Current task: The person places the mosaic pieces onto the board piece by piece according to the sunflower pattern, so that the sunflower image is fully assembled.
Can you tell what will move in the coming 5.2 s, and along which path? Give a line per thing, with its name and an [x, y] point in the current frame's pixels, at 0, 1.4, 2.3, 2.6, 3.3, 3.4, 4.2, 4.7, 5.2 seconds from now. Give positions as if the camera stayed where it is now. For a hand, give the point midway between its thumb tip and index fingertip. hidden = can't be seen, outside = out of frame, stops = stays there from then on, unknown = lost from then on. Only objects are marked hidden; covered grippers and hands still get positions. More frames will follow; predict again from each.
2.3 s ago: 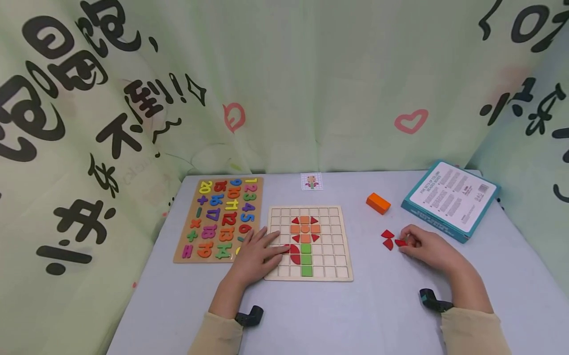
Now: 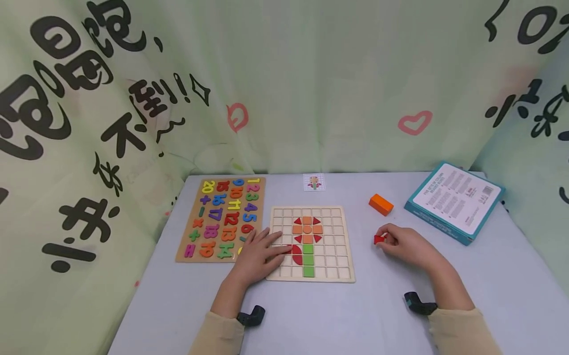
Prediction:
red quarter-circle mosaic piece: [379, 239] [319, 258] stops
red quarter-circle mosaic piece: [392, 246] [392, 246] [392, 246] [392, 246] [391, 246] [391, 246] [390, 244] [389, 244] [381, 241]
right hand: [382, 240] [324, 258] [330, 252] [356, 241] [399, 246] [399, 246] [393, 245] [395, 245] [388, 242]

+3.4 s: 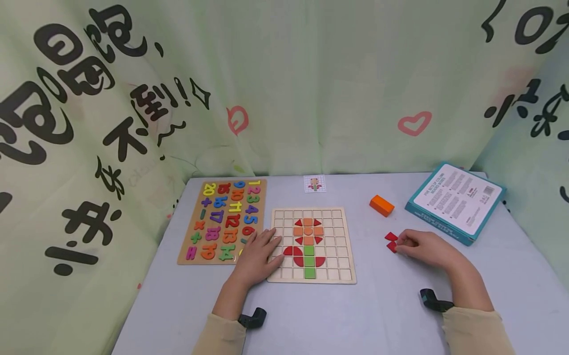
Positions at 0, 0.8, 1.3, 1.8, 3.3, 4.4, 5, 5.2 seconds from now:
red quarter-circle mosaic piece: [392, 247] [391, 245] [390, 245] [382, 242] [320, 250] stops
right hand: [400, 247] [394, 246] [396, 245] [389, 242] [330, 249] [351, 238] [390, 235] [392, 235]

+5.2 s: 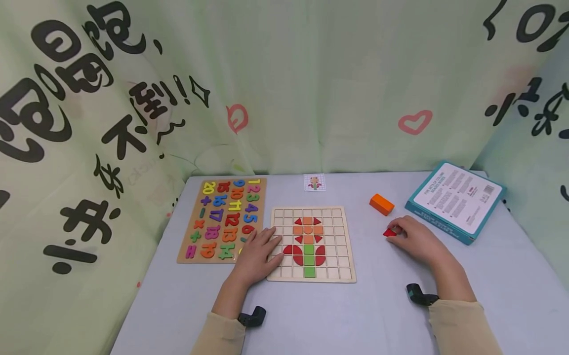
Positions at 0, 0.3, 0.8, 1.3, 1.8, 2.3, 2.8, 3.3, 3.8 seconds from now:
red quarter-circle mosaic piece: [389, 233] [389, 232] [389, 229] [390, 228] [388, 228] [369, 228] [343, 237] [332, 247] [331, 249]
right hand: [392, 234] [391, 234] [393, 228] [394, 229] [392, 229] [373, 229] [348, 238] [337, 247] [335, 248]

